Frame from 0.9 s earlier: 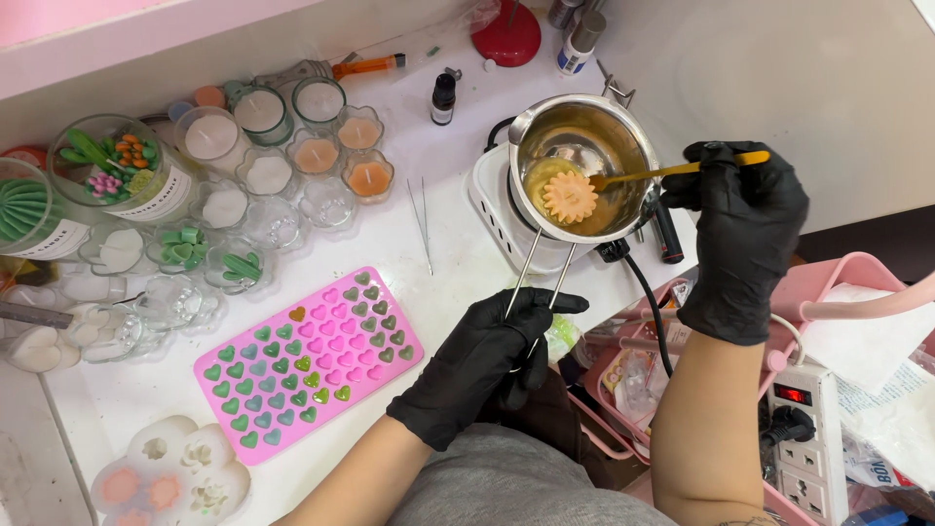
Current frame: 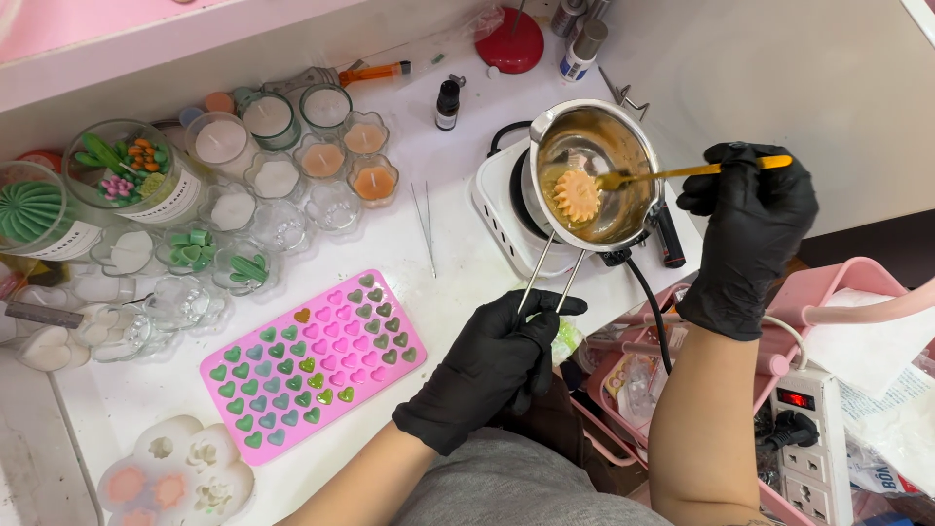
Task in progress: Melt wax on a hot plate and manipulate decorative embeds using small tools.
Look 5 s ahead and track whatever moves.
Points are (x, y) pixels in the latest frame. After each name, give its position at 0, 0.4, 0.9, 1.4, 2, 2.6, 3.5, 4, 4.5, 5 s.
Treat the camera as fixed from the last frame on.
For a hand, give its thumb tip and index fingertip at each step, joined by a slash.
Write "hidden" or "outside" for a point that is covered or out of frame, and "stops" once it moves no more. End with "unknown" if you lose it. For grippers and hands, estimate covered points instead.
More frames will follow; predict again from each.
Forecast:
long gold stirring spoon: (694, 171) (683, 184) (677, 154) (679, 179) (687, 166) (657, 197) (654, 209) (648, 194) (642, 219) (644, 216)
right hand: (738, 158)/(731, 155) (734, 166)/(719, 166) (740, 137)/(725, 140) (727, 151)/(712, 162) (749, 142)/(728, 152) (687, 187)/(683, 193) (664, 199)/(667, 201) (657, 194)/(661, 199) (660, 212)/(661, 207) (661, 208)/(660, 207)

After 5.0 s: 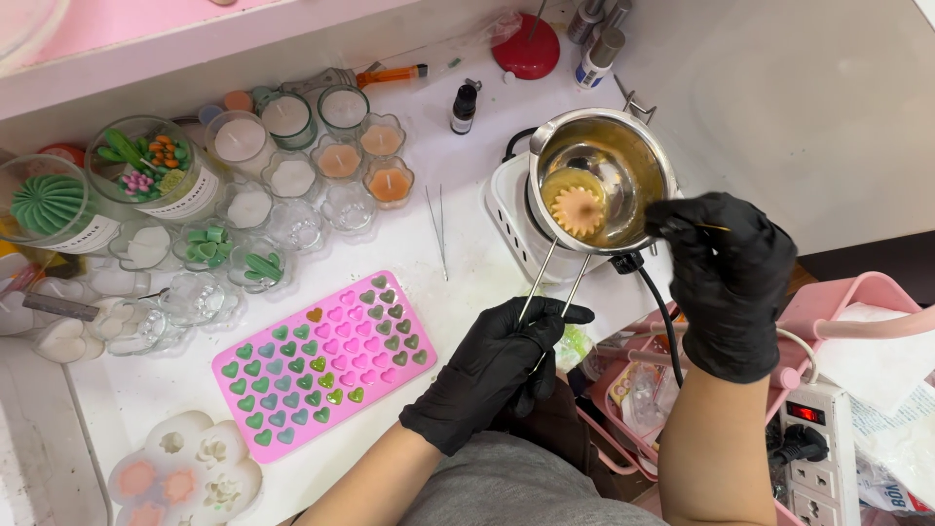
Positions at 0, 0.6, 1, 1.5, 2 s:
long gold stirring spoon: (654, 221) (655, 218) (658, 222) (642, 223) (723, 198)
peach flower-shaped wax piece: (577, 210) (578, 209) (565, 197) (572, 211) (569, 193)
right hand: (672, 213)/(672, 212) (669, 219)/(672, 213) (663, 220)/(665, 215) (651, 220)/(647, 204) (805, 199)/(780, 203)

